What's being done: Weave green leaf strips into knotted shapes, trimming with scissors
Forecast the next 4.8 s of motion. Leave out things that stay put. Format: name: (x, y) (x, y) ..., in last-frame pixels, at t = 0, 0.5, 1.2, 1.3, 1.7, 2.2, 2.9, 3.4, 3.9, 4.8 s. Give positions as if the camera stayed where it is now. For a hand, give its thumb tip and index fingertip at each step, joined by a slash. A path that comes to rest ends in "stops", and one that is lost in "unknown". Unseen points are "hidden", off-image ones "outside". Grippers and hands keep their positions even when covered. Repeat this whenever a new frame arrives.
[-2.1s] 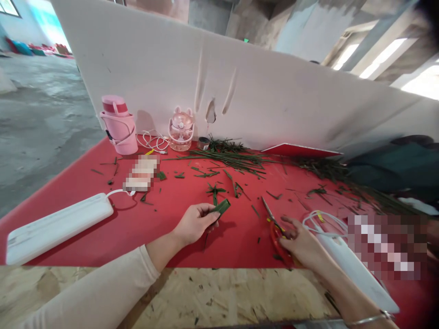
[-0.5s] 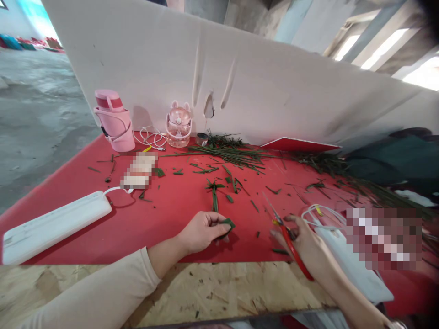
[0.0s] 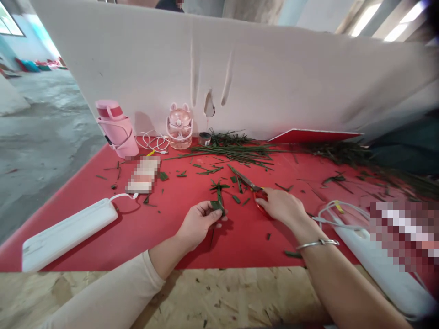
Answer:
red and yellow handled scissors: (255, 191) (279, 193) (287, 201) stops
folded green leaf strip: (217, 207) (218, 207) (225, 213) (225, 211) (226, 212) (224, 212) (224, 214) (217, 208) (216, 208) (225, 216)
left hand: (226, 210)/(222, 212) (226, 210)/(222, 214) (231, 218)/(229, 218) (230, 218)/(229, 219) (227, 220)/(221, 234) (219, 206)/(225, 203) (223, 208)/(226, 206) (224, 209)/(224, 208) (217, 203)/(218, 201) (226, 213)/(223, 205)
right hand: (258, 199)/(263, 197) (279, 201)/(278, 197) (225, 208)/(223, 211) (227, 208)/(225, 211) (228, 206)/(228, 211) (230, 215)/(225, 212) (230, 218)/(219, 219) (223, 221)/(219, 225) (224, 222)/(220, 222) (229, 210)/(230, 222)

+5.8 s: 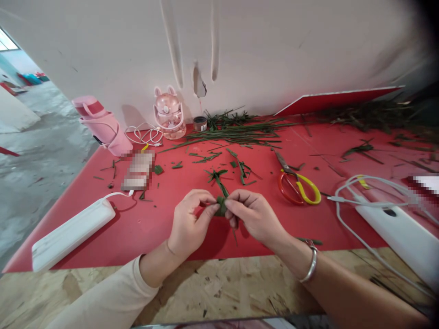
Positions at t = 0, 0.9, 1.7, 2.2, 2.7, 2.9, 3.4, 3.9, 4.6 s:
folded green leaf strip: (221, 207) (222, 213) (218, 215) (215, 212) (220, 209) (220, 216) (223, 219) (213, 207) (219, 202)
left hand: (216, 206)/(218, 198) (216, 200)/(220, 205) (220, 201)/(223, 210) (214, 198)/(220, 204) (221, 204)/(224, 202) (222, 208)/(228, 207) (224, 207)/(228, 207) (213, 201)/(212, 199) (216, 207)/(226, 201)
right hand: (226, 200)/(229, 207) (229, 204)/(220, 208) (220, 204)/(220, 196) (226, 208)/(218, 204) (223, 200)/(223, 200) (222, 203)/(222, 196) (223, 204)/(222, 198) (220, 213)/(215, 215) (222, 202)/(223, 207)

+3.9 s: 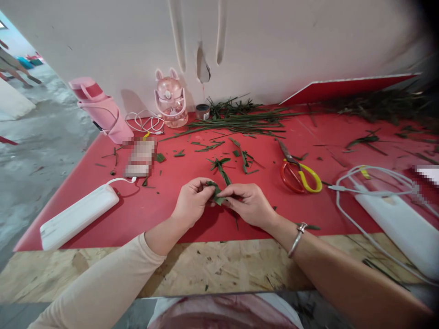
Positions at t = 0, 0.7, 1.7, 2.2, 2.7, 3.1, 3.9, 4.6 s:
folded green leaf strip: (216, 194) (223, 189) (215, 181) (213, 183) (219, 180) (220, 182) (225, 187) (223, 189)
left hand: (217, 189)/(215, 187) (219, 194)/(228, 189) (222, 188)/(222, 190) (225, 192)/(225, 187) (225, 193)/(227, 191) (224, 194)/(228, 194) (226, 196)/(229, 195) (225, 198)/(226, 202)
right hand: (223, 200)/(218, 201) (225, 189)/(226, 194) (224, 189)/(225, 183) (226, 187)/(226, 185) (229, 185)/(231, 185) (230, 192)/(224, 187) (235, 188)/(228, 190) (234, 194)/(230, 196)

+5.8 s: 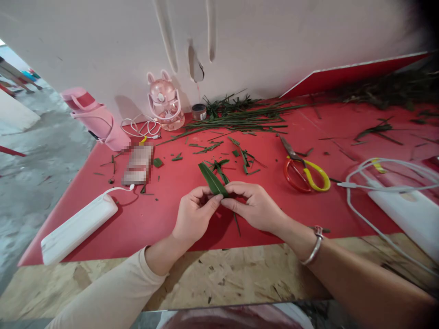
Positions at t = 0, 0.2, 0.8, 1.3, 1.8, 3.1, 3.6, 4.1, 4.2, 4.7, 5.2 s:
folded green leaf strip: (214, 181) (217, 181) (220, 179) (225, 182) (216, 186) (221, 197) (221, 197) (220, 193) (222, 191) (223, 188) (212, 182)
left hand: (222, 196)/(221, 193) (222, 198)/(213, 190) (217, 198)/(220, 192) (215, 197)/(220, 194) (202, 187)/(206, 185) (211, 195)/(217, 183) (215, 200)/(221, 198) (206, 190)/(215, 192) (195, 181)/(204, 180) (225, 201)/(228, 199) (217, 192)/(218, 194)
right hand: (224, 201)/(221, 202) (224, 196)/(222, 198) (224, 196)/(221, 194) (226, 197)/(222, 198) (223, 200)/(222, 199) (219, 196)/(215, 193) (222, 197)/(221, 204) (224, 196)/(221, 199) (224, 196)/(221, 198) (224, 188)/(230, 191) (230, 196)/(218, 188)

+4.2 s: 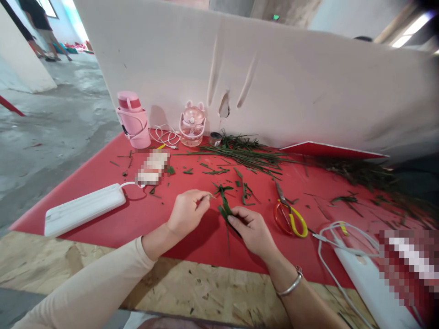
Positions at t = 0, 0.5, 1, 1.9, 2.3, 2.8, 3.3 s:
folded green leaf strip: (226, 212) (228, 209) (221, 202) (226, 206) (223, 207) (221, 206) (222, 201)
left hand: (208, 197)/(214, 198) (228, 221)/(229, 220) (224, 212)/(222, 213) (225, 215)/(228, 221) (226, 214)/(225, 216) (227, 215)/(226, 219) (227, 216)/(229, 209)
right hand: (227, 216)/(224, 217) (229, 209)/(232, 213) (232, 218)/(225, 209) (225, 217)/(234, 209) (227, 222)/(228, 215) (229, 219)/(224, 221) (232, 216)/(225, 214)

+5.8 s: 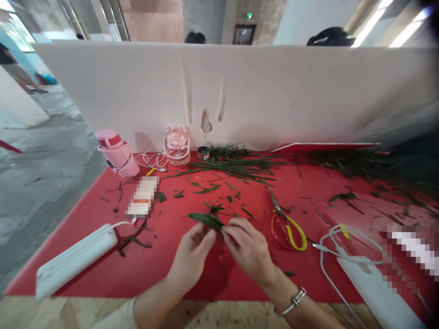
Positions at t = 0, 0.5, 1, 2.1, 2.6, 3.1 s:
red and yellow handled scissors: (285, 224) (280, 220) (270, 282) (270, 229) stops
folded green leaf strip: (209, 221) (216, 236) (215, 243) (201, 237) (201, 241) (205, 238)
left hand: (211, 231)/(212, 221) (214, 239)/(216, 249) (214, 245)/(219, 254) (204, 231)/(204, 233) (205, 234)/(203, 237) (203, 236)/(202, 225)
right hand: (227, 235)/(221, 234) (278, 222)/(281, 210) (263, 294)/(256, 278) (258, 209)/(262, 199) (216, 248)/(205, 241) (213, 250)/(207, 248)

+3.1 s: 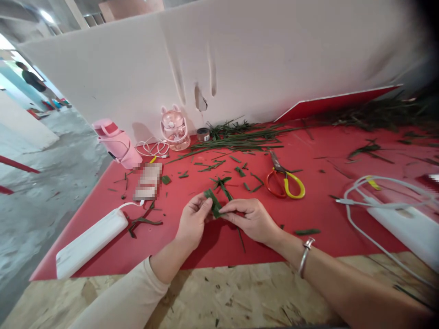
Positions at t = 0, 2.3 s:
red and yellow handled scissors: (283, 178) (298, 252)
left hand: (211, 200)/(210, 194) (219, 213)/(221, 225)
right hand: (224, 213)/(218, 213) (285, 267)/(276, 250)

